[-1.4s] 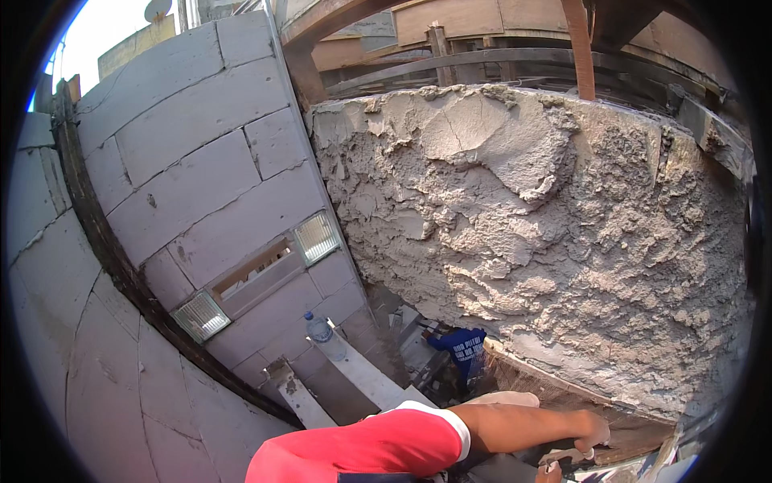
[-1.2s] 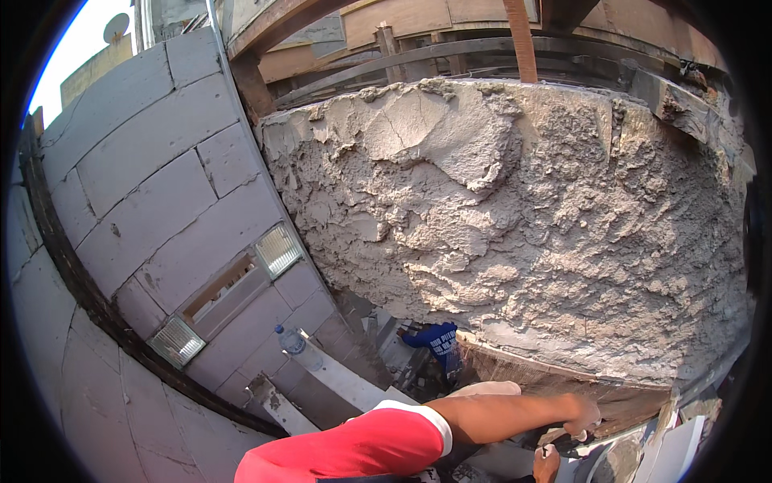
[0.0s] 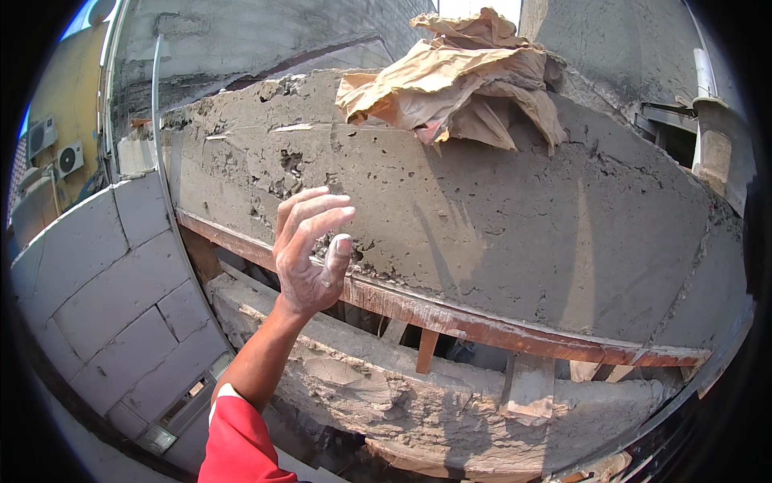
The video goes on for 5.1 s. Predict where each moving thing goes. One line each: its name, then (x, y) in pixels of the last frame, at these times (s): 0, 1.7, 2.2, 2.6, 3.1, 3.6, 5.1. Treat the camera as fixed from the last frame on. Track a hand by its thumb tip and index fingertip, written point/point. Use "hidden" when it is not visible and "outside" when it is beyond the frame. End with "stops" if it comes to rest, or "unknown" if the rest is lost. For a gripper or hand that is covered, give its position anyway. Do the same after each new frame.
left hand: (354, 234)/(349, 211) (272, 36)/(275, 34) (279, 45)/(275, 37) (283, 43)/(279, 36) (285, 41)/(279, 34) (277, 44)/(272, 33) (278, 37)/(274, 34)
right hand: outside/(555, 477) (603, 84)/(607, 86) unknown

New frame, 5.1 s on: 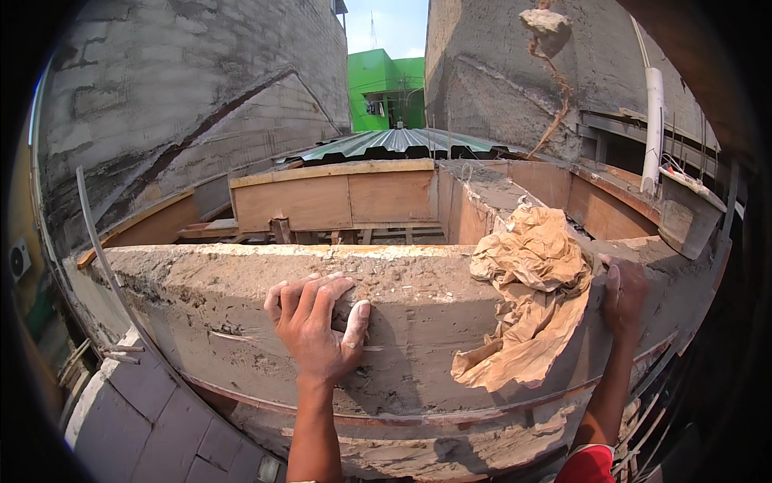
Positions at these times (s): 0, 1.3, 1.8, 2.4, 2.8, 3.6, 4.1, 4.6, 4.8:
left hand: (362, 302)/(344, 286) (373, 306)/(355, 287) (378, 301)/(359, 284) (378, 299)/(359, 283) (377, 301)/(359, 285) stops
right hand: (613, 266)/(608, 258) (630, 271)/(623, 261) (627, 269)/(621, 259) (625, 265)/(617, 256) (626, 269)/(618, 257) (627, 271)/(620, 259) stops

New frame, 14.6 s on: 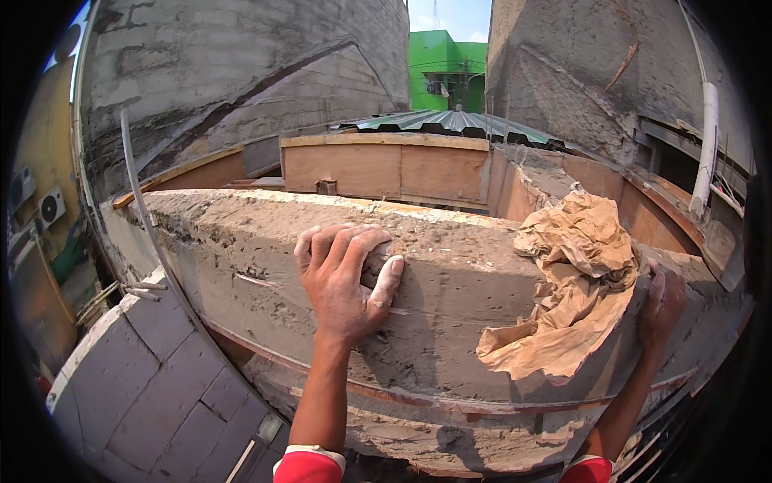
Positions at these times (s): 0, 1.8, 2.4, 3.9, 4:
left hand: (399, 258)/(383, 238) (396, 287)/(379, 267) (393, 293)/(379, 272) (405, 255)/(393, 237) (401, 255)/(386, 238)
right hand: (661, 275)/(654, 263) (672, 291)/(673, 274) (670, 296)/(666, 281) (656, 271)/(653, 263) (654, 271)/(650, 263)

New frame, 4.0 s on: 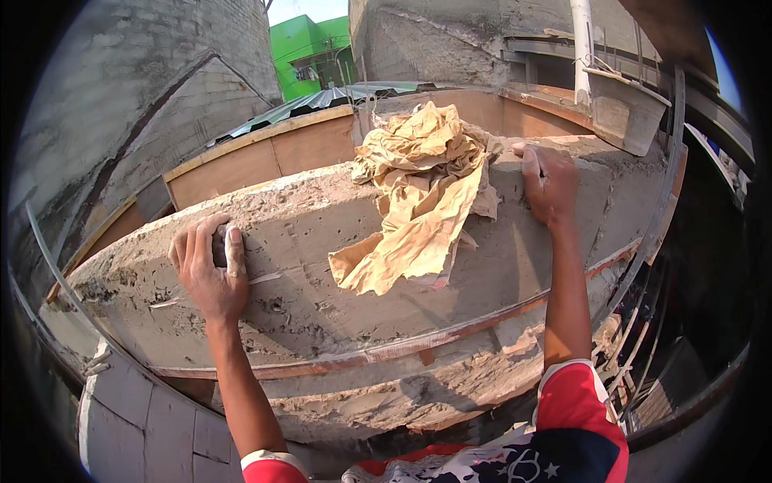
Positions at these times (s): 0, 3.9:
left hand: (237, 227)/(226, 218) (218, 254)/(201, 238)
right hand: (528, 154)/(524, 149) (566, 164)/(560, 152)

